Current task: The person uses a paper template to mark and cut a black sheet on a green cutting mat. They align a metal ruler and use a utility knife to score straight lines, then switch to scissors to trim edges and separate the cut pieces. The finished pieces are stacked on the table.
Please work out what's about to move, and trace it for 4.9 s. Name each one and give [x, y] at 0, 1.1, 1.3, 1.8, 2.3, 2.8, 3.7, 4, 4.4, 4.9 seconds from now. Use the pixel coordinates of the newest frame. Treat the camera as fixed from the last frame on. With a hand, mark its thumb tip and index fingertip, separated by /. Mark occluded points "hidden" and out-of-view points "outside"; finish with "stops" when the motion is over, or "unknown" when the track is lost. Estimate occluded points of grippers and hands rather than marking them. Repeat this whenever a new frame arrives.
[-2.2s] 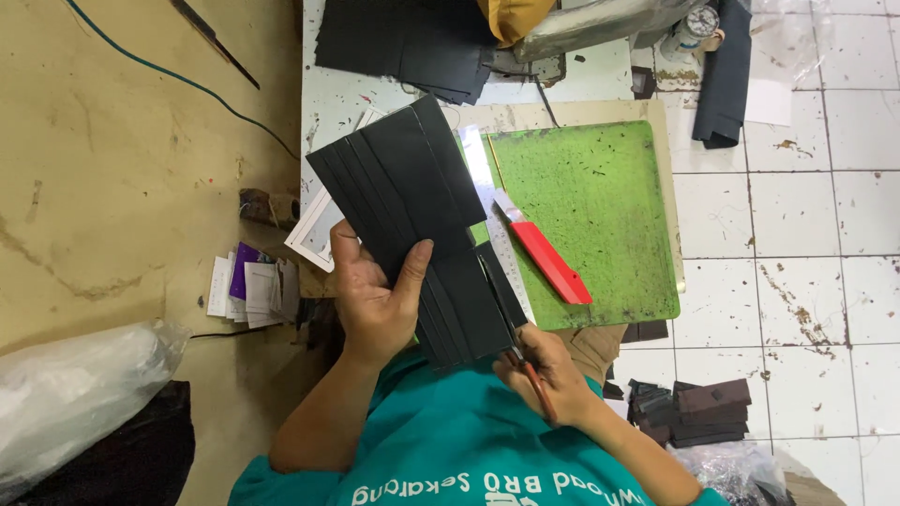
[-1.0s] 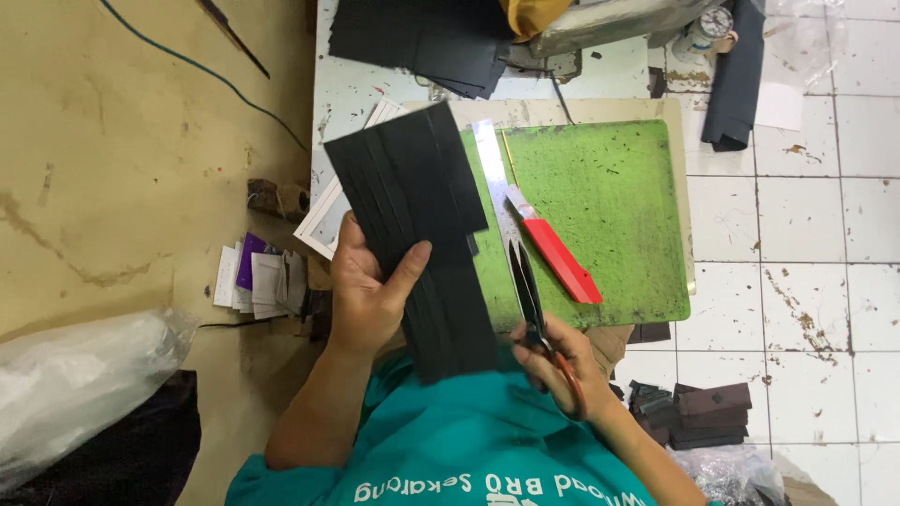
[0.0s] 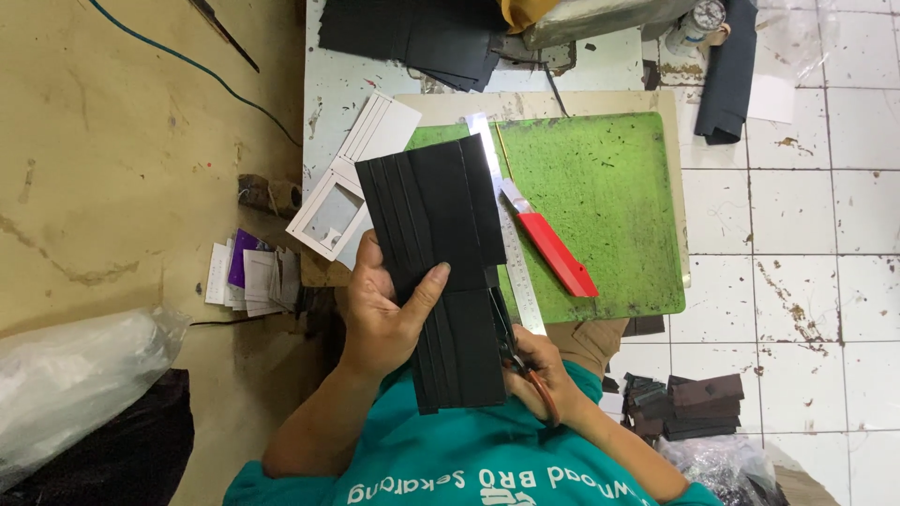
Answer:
black wallet panel: [442, 270] [476, 279] [476, 281] [469, 281] [469, 269] [470, 275] [465, 274] stops
brown-handled scissors: [510, 351] [545, 273] [547, 268] [543, 274] [517, 329] [518, 327] [513, 327] stops
left hand: [445, 266]/[418, 223] [475, 295]/[463, 259] [477, 299]/[462, 258] [491, 291]/[464, 244] [492, 280]/[454, 226] [495, 285]/[458, 237] stops
right hand: [498, 364]/[495, 366] [506, 306]/[508, 303] [501, 303]/[509, 303] [501, 302]/[513, 272] [515, 356]/[483, 301] [506, 350]/[485, 317] [509, 348]/[485, 323] stops

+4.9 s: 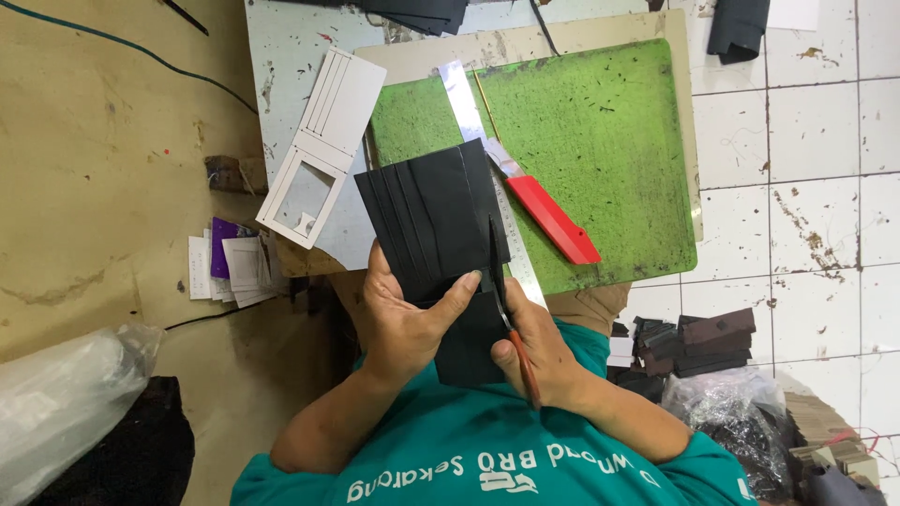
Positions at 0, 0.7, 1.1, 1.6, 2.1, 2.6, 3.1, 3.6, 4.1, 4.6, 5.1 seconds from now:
right hand: [499, 341]/[475, 311] [499, 346]/[479, 316] [502, 348]/[480, 317] [498, 359]/[472, 321] [502, 351]/[472, 312] [511, 355]/[466, 310] [507, 352]/[470, 312] [506, 352]/[479, 318] [509, 347]/[482, 320] [519, 341]/[472, 299] [514, 347]/[487, 320]

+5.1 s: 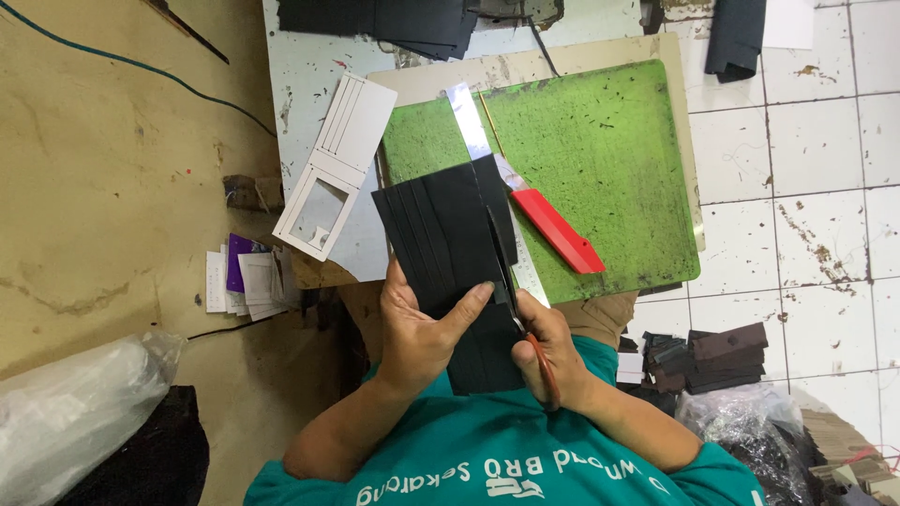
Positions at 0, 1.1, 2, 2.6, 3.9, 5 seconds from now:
black wallet panel: [458, 273] [484, 294] [493, 300] [491, 304] [457, 306] [334, 223]
brown-handled scissors: [516, 315] [539, 286] [548, 277] [559, 266] [571, 264] [598, 145]
left hand: [490, 286]/[449, 234] [513, 309]/[483, 260] [522, 311]/[491, 258] [519, 319]/[487, 255] [482, 329]/[471, 253] [343, 235]/[280, 196]
right hand: [521, 350]/[494, 326] [539, 305]/[489, 279] [553, 304]/[502, 260] [568, 301]/[510, 236] [579, 303]/[534, 271] [520, 230]/[525, 198]

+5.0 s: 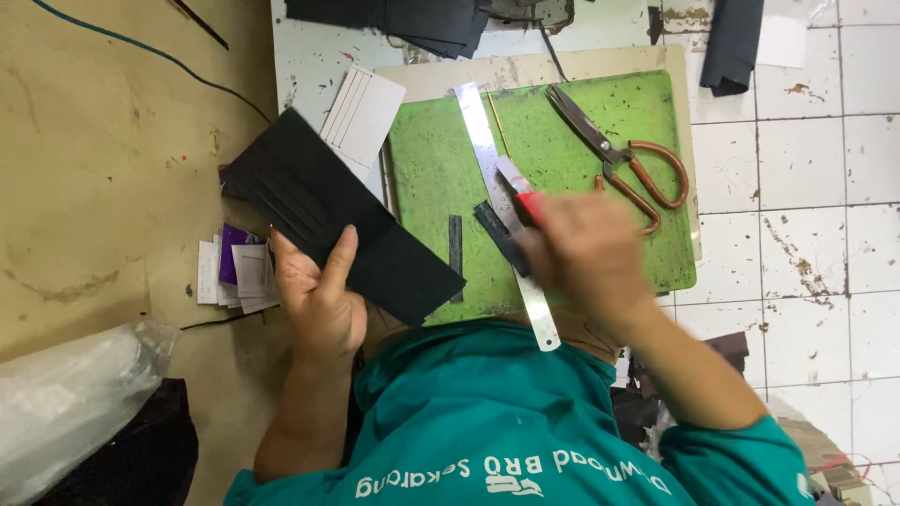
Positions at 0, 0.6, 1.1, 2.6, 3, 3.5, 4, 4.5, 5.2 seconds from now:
black wallet panel: [342, 218] [332, 227] [349, 209] [398, 233] [410, 244] [411, 244] [414, 241] stops
red utility knife: [527, 197] [527, 197] [527, 197] [563, 298] [546, 307] [530, 312] [532, 302] [533, 305] [527, 308]
metal ruler: [505, 214] [505, 214] [505, 214] [508, 214] [493, 201] [467, 209] stops
black offcut strips: [498, 236] [461, 219] outside hidden hidden hidden hidden hidden hidden
left hand: [350, 230]/[288, 188] [364, 236]/[295, 205] [371, 210]/[308, 179] [450, 259]/[434, 183] [452, 207]/[446, 195] [478, 237]/[469, 199] [481, 239]/[473, 195] [480, 240]/[474, 197] [500, 249]/[474, 196]
right hand: [525, 232]/[532, 201] [473, 251]/[460, 223] [551, 101]/[542, 64] [533, 331]/[554, 286] [527, 332]/[536, 283] [518, 335]/[521, 286] [519, 330]/[521, 282] [519, 330]/[520, 282] [520, 334]/[519, 290]

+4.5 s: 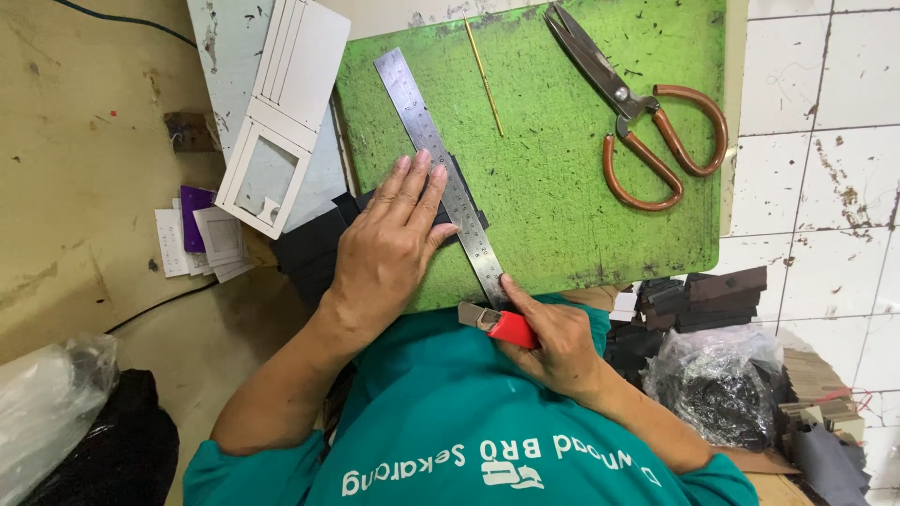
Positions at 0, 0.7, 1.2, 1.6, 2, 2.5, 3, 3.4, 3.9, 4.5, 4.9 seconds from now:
red utility knife: [506, 327] [501, 326] [512, 321] [520, 240] [460, 204] [462, 214] [495, 275] [412, 229] [498, 281] [420, 238] [509, 348]
metal ruler: [443, 180] [445, 185] [448, 179] [443, 206] [431, 212] [425, 204] [426, 222] [418, 227] [430, 209] [424, 226] [442, 251]
left hand: [455, 226]/[446, 173] [478, 239]/[445, 174] stops
right hand: [500, 327]/[501, 277] [502, 329]/[501, 283] [506, 329]/[508, 283] [538, 287]/[540, 230] [503, 251]/[488, 191] [526, 286]/[497, 221] [555, 316]/[548, 266] [501, 253]/[471, 190] [552, 344]/[520, 291] [504, 263]/[480, 206] [542, 340]/[526, 289]

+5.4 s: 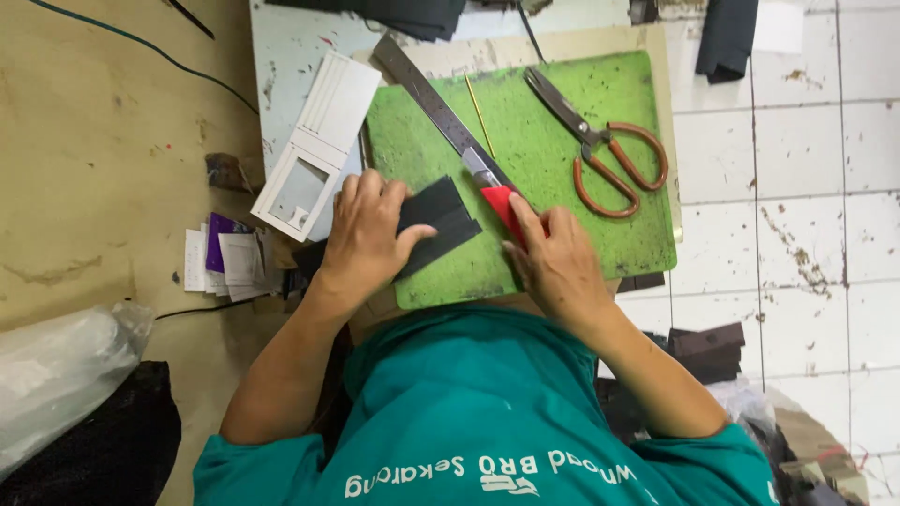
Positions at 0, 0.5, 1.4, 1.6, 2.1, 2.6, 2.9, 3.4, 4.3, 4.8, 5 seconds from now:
black wallet panel: [390, 242] [401, 233] [406, 248] [409, 259] [409, 262] [422, 271] [429, 278] [432, 240] [364, 229] stops
brown-handled scissors: [591, 138] [594, 141] [511, 309] [509, 304] [504, 293] [507, 289] [512, 292] [538, 223] [509, 265] stops
red utility knife: [501, 201] [481, 196] stops
left hand: [428, 237]/[405, 199] [400, 209]/[411, 178] [419, 218]/[439, 179] [421, 227]/[443, 190] [419, 238]/[442, 201] [432, 249]/[454, 213] [447, 253]/[470, 220] [499, 345]/[488, 343] [422, 275]/[369, 224] stops
right hand: [508, 245]/[513, 198] [604, 172]/[615, 136] [515, 337]/[481, 305] [504, 331]/[482, 299] [494, 325]/[481, 296] [506, 316]/[482, 303] [501, 309]/[477, 288] [492, 244]/[512, 226] [514, 283]/[478, 245] [510, 288]/[494, 219] [508, 286]/[491, 220]

